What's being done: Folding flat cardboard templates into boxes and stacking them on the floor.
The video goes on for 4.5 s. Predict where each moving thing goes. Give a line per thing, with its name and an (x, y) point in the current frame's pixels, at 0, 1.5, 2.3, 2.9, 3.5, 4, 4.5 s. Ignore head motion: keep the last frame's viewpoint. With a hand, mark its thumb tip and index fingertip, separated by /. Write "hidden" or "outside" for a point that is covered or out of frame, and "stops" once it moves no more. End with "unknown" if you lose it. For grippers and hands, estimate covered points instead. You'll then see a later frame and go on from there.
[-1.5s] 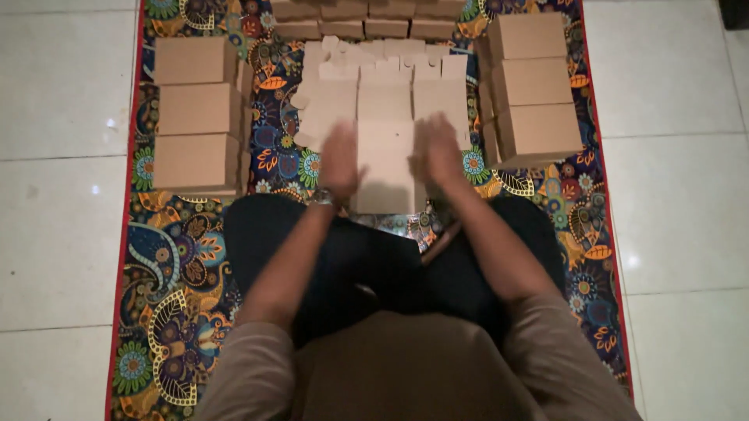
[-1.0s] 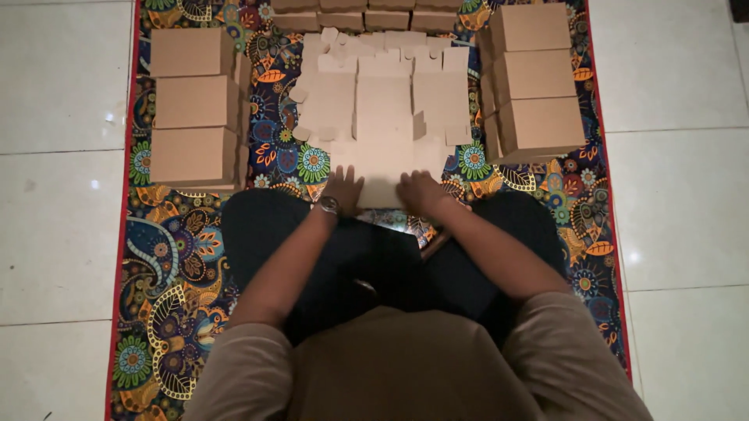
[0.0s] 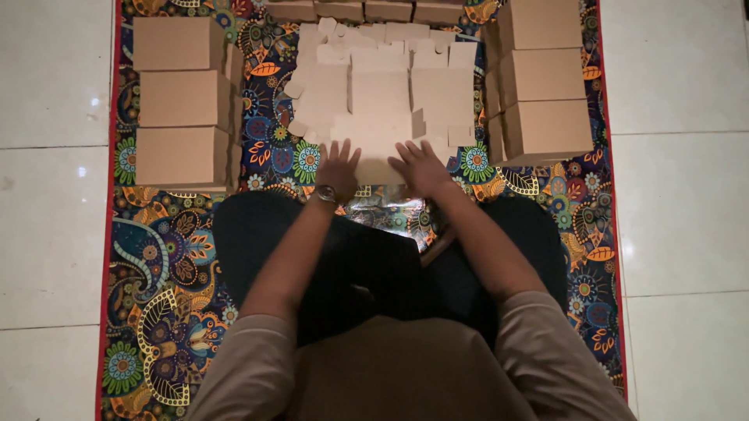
brown cardboard box template: (380, 119) (380, 145) (389, 143) (398, 142) (379, 170) (381, 156) (384, 162)
left hand: (355, 177)/(359, 150) (368, 181)/(355, 160) (375, 182)/(369, 143) (381, 155)/(344, 130) (351, 178)/(325, 147) (344, 157)/(346, 141) (343, 170)/(349, 149)
right hand: (399, 190)/(388, 158) (409, 179)/(413, 168) (411, 163)/(410, 140) (367, 195)/(367, 184) (421, 147)/(431, 139) (432, 150)/(428, 127) (428, 136)/(417, 113)

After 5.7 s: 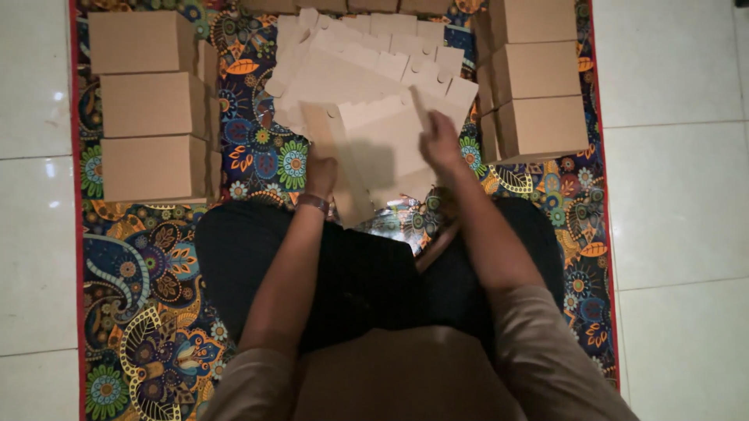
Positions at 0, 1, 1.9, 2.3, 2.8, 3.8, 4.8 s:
brown cardboard box template: (367, 154) (363, 155) (362, 166) (355, 159) (372, 126) (371, 117) (387, 110)
left hand: (318, 143)/(323, 141) (345, 161)/(346, 147) (343, 162)/(342, 148) (340, 147)/(332, 147) (330, 147)/(330, 132) (347, 168)/(346, 163) (366, 168)/(355, 156)
right hand: (415, 141)/(419, 117) (350, 182)/(350, 156) (376, 161)/(382, 137) (366, 195)/(383, 161) (453, 120)/(460, 99) (381, 192)/(380, 176) (370, 176)/(371, 179)

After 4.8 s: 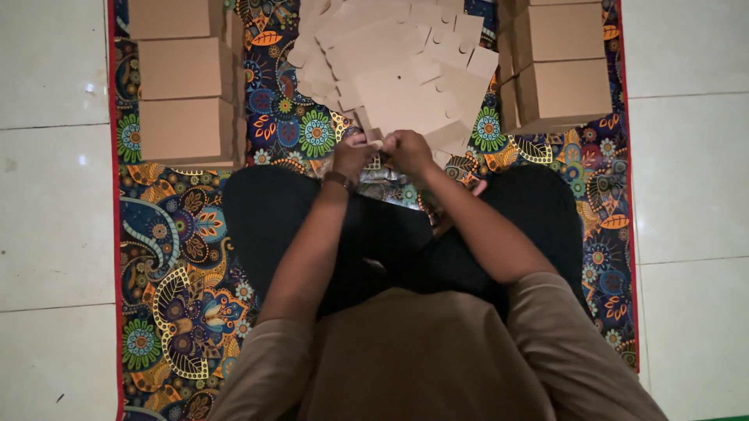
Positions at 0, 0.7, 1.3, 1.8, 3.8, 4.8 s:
brown cardboard box template: (396, 84) (394, 80) (392, 79) (385, 83) (381, 91) (376, 86)
right hand: (379, 150)/(380, 153) (381, 143)/(381, 145) (378, 146)/(379, 148) (384, 152)/(380, 143) (432, 130)/(438, 128) (432, 130)/(437, 126)

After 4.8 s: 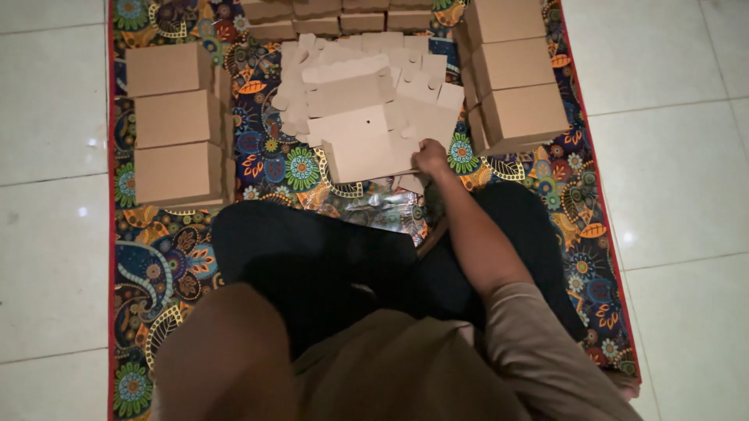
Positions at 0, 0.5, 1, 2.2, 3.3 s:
brown cardboard box template: (359, 123) (354, 122) (354, 118) (339, 122) (341, 120)
right hand: (414, 158)/(418, 155) (413, 154)/(417, 149) (402, 155)/(409, 147) (372, 166)/(382, 154) (367, 164)/(380, 154)

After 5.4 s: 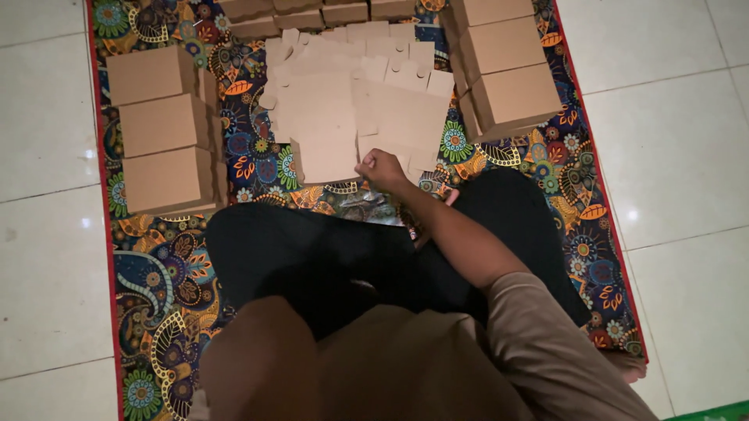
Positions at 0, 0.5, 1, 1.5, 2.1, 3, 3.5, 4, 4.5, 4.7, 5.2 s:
brown cardboard box template: (323, 119) (325, 119) (324, 117) (315, 121) (326, 135) (366, 140) (370, 160) (365, 161) (364, 158) stops
right hand: (355, 171)/(365, 168) (356, 171)/(365, 168) (356, 168)/(365, 164) (350, 169)/(358, 167) (369, 181)/(373, 168) (381, 136)/(377, 118) (344, 166)/(348, 165) (350, 170)/(347, 171) (345, 170)/(344, 171) (348, 164)/(346, 167) (347, 172)/(347, 170)

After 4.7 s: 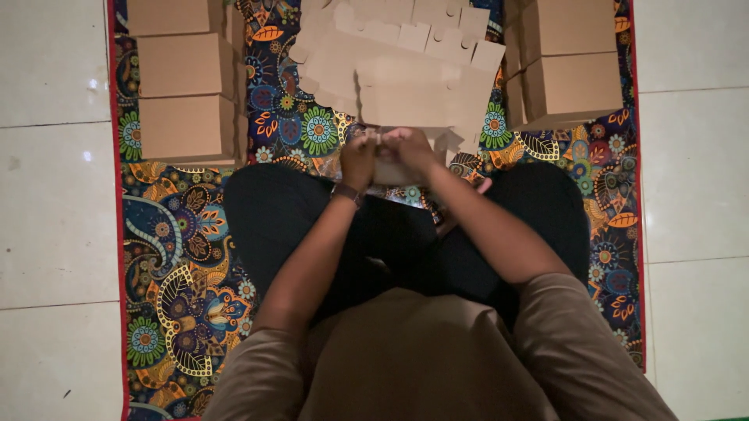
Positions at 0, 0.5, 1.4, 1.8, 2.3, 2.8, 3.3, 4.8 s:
brown cardboard box template: (405, 131) (401, 125) (374, 112) (376, 116) (358, 127) (361, 131) stops
left hand: (374, 136)/(377, 147) (396, 138)/(375, 134) (350, 134)/(352, 139) (377, 108)/(377, 112) (365, 119)/(359, 108) (381, 136)/(386, 129) (382, 131)/(383, 125) (397, 144)/(397, 127)
right hand: (386, 135)/(384, 138) (383, 143)/(382, 140) (419, 119)/(428, 112) (402, 118)/(401, 110) (403, 124)/(402, 125) (394, 133)/(398, 138) (392, 132)/(396, 139) (398, 138)/(395, 139)

